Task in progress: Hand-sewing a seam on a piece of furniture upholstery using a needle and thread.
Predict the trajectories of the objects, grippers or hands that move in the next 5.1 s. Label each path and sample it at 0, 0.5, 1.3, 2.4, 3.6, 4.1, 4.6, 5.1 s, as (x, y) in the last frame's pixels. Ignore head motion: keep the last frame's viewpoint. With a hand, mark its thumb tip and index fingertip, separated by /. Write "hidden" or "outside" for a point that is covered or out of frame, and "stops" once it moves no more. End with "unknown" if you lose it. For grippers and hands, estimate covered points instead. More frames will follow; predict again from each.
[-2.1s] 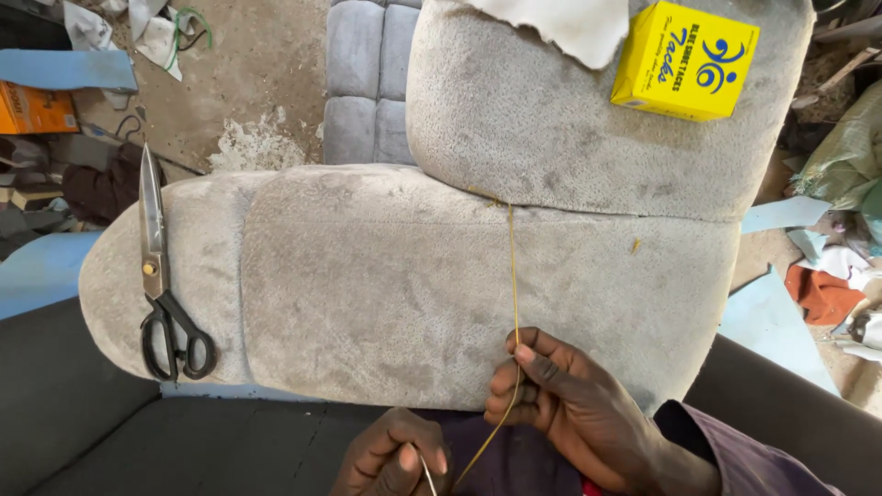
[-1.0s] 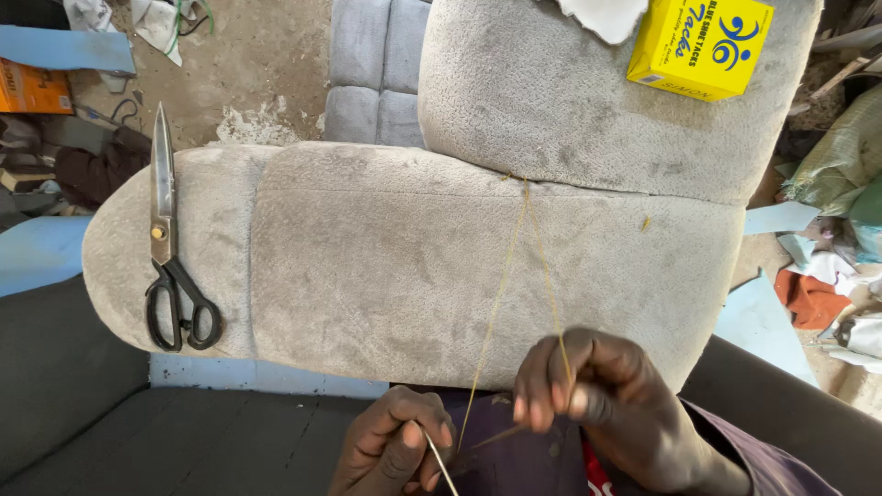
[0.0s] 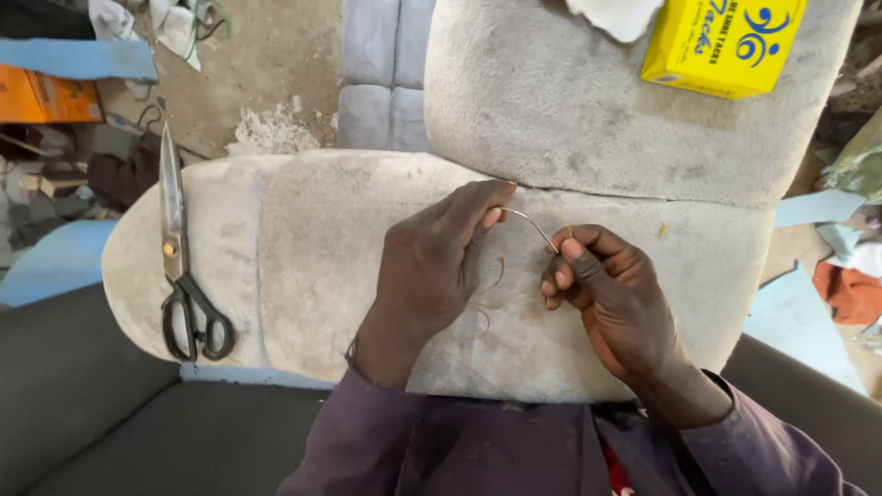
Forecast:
curved metal needle: (531, 223) (498, 177) (505, 169) (518, 194) (539, 196) (629, 185) (489, 354) (512, 187)
yellow sewing thread: (531, 285) (524, 249) (521, 238) (501, 252) (500, 247) (539, 232) (582, 216) (555, 252)
left hand: (487, 215)/(506, 190) (456, 203)/(494, 168) (467, 181)/(474, 194) (488, 193)/(502, 204) (485, 176)/(474, 193) (628, 188)/(611, 174) (513, 369)/(540, 383) (487, 215)/(486, 213)
right hand: (568, 245)/(549, 248) (535, 259)/(515, 264) (526, 271)/(510, 269) (525, 277)/(499, 266) (562, 222)/(588, 185) (652, 181)/(640, 177) (601, 232)/(562, 234) (565, 283)/(538, 288)

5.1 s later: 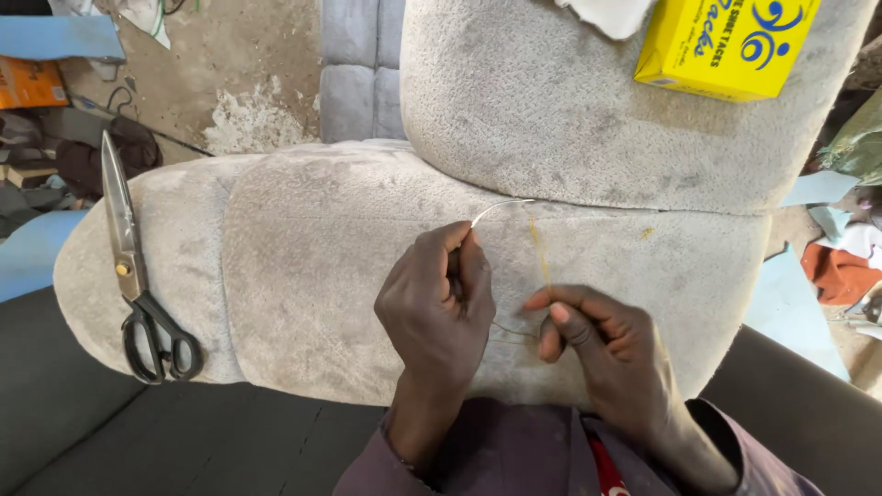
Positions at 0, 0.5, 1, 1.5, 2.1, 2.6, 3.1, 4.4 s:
curved metal needle: (496, 205) (490, 200) (487, 199) (498, 185) (500, 192) (558, 205) hidden (480, 204)
yellow sewing thread: (543, 273) (535, 282) (529, 282) (492, 275) (490, 296) (492, 289) (507, 359) (530, 291)
left hand: (469, 237)/(468, 234) (463, 233)/(467, 231) (460, 210)/(469, 225) (479, 178)/(480, 194) (485, 183)/(465, 202) (540, 205)/(548, 163) (624, 238)/(624, 234) (452, 220)/(466, 229)
right hand: (554, 304)/(525, 306) (540, 317)/(517, 318) (535, 316)/(511, 318) (502, 308)/(480, 294) (629, 170)/(616, 216) (557, 219)/(604, 265) (645, 279)/(667, 310) (529, 348)/(506, 351)

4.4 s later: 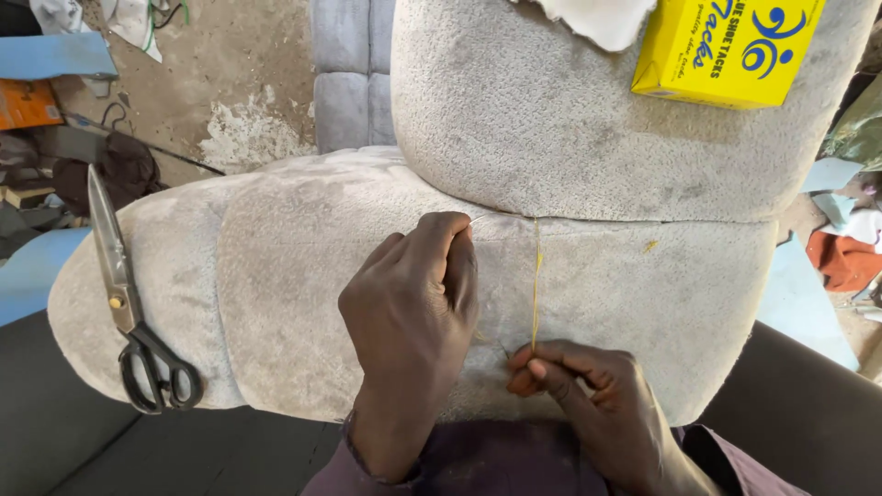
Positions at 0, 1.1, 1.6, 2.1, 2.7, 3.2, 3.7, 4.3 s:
curved metal needle: (480, 218) hidden (488, 210) (492, 212) (531, 216) (563, 223) (655, 210) (503, 418)
yellow sewing thread: (535, 303) (498, 353) (536, 316) (537, 304) (523, 285) (517, 284) (431, 249) (554, 271)
left hand: (452, 235)/(466, 245) outside/(37, 456) (461, 233)/(460, 238) (461, 232)/(462, 244) (511, 222)/(520, 233) (510, 197)/(486, 217) (622, 223)/(642, 207) (522, 442)/(536, 468)
right hand: (535, 360)/(512, 362) (537, 289)/(508, 292) (554, 323)/(546, 301) (551, 319)/(538, 304) (549, 316)/(524, 298) (575, 251)/(608, 203) (661, 219)/(663, 222) (578, 276)/(535, 268)

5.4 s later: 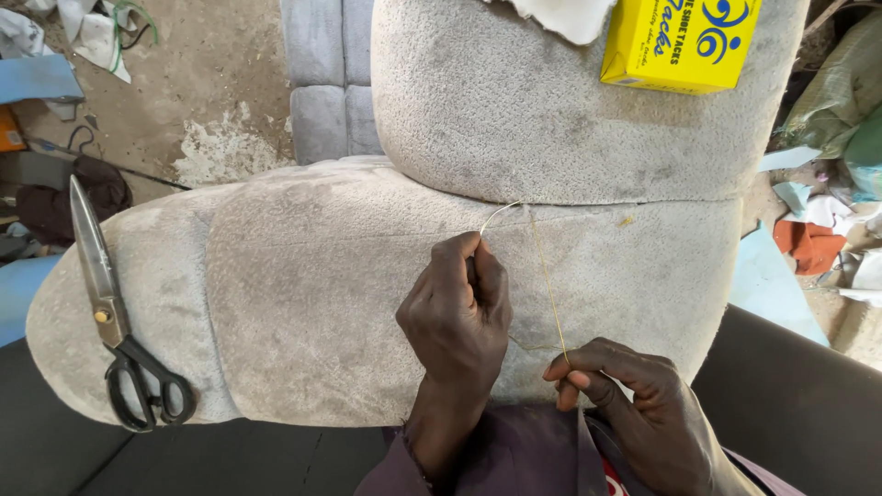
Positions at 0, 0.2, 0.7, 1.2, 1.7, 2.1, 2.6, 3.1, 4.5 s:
curved metal needle: (499, 209) (497, 209) (505, 194) (501, 193) (535, 202) (540, 246) (550, 317) (398, 296) (499, 211)
yellow sewing thread: (554, 310) (551, 312) (513, 310) (485, 300) (487, 297) (486, 316) (532, 241) (581, 251) (533, 273)
left hand: (477, 246)/(479, 247) (473, 233)/(481, 239) (482, 198)/(493, 209) (461, 205)/(470, 221) (519, 191)/(505, 197) (599, 219)/(566, 211) (503, 294)/(524, 301) (375, 325)/(399, 321) (473, 231)/(486, 230)
right hand: (572, 370)/(546, 377) (566, 369)/(540, 379) (530, 359)/(499, 361) (602, 186)/(599, 181) (547, 202)/(578, 205) (586, 227)/(627, 248) (574, 293)/(531, 298) (599, 267)/(572, 266) (552, 313)/(526, 308)

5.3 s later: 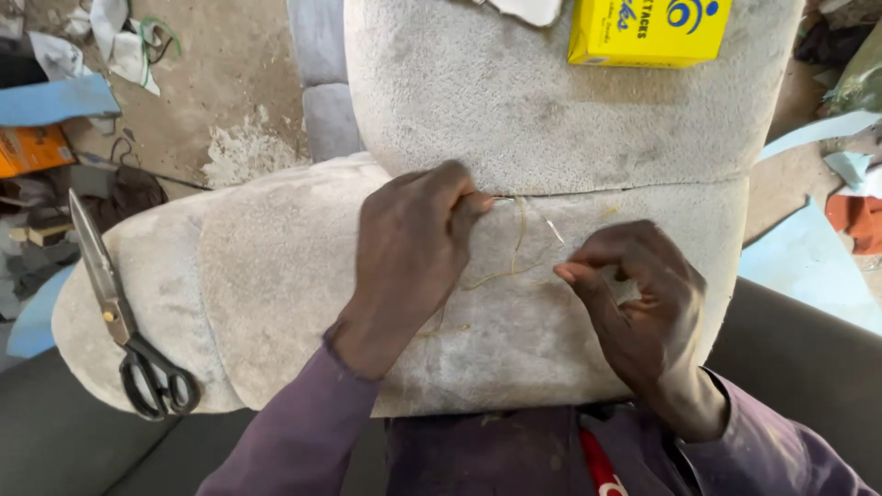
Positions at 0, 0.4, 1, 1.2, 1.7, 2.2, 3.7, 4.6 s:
curved metal needle: (537, 215) (540, 207) (732, 203) (590, 283) (395, 392) (532, 370) (489, 216) (506, 196)
yellow sewing thread: (493, 278) (538, 271) (497, 232) (513, 222) (539, 344) (604, 288) (554, 259) (499, 318)
left hand: (497, 191)/(462, 223) (529, 192)/(514, 183) (669, 218)/(693, 194) (552, 286)/(569, 289) (428, 399)/(468, 412) (562, 373)/(582, 381) (480, 243)/(484, 240) (475, 222)/(456, 233)
right hand: (560, 262)/(582, 254) (556, 213)/(559, 206) (736, 211)/(741, 217) (633, 276)/(609, 274) (618, 223)/(579, 237) (644, 234)/(597, 250) (575, 365)/(534, 355) (614, 345)/(603, 291)

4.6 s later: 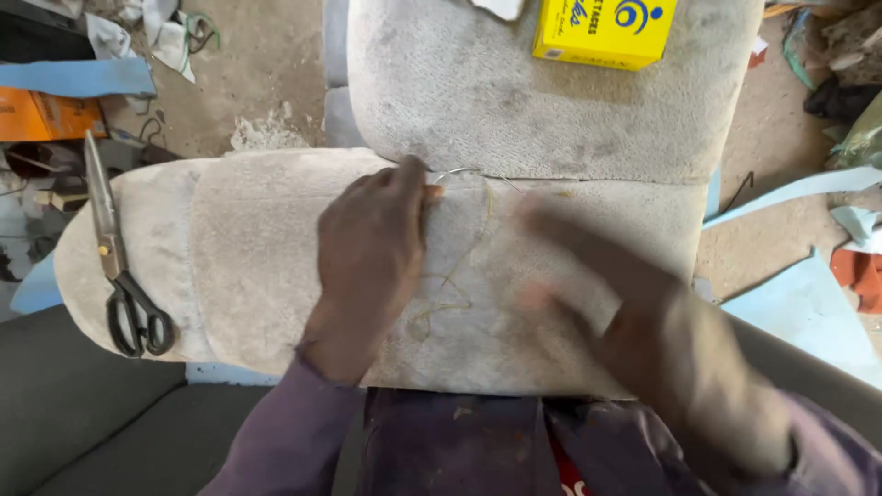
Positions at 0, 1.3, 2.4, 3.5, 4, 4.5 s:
curved metal needle: (466, 169) (356, 316) (452, 170) (494, 178) (500, 187) (568, 186)
yellow sewing thread: (449, 282) (469, 269) (492, 269) (465, 257) (453, 251) (448, 330)
left hand: (436, 191)/(418, 199) (392, 331)/(425, 336) (418, 190)/(420, 188) (480, 184)/(484, 180) (456, 166)/(443, 189) (555, 209)/(541, 198)
right hand: (541, 303)/(531, 248) (623, 224)/(479, 253) (501, 285)/(485, 284) (449, 290)/(450, 281) (512, 215)/(540, 177) (581, 187)/(586, 181)

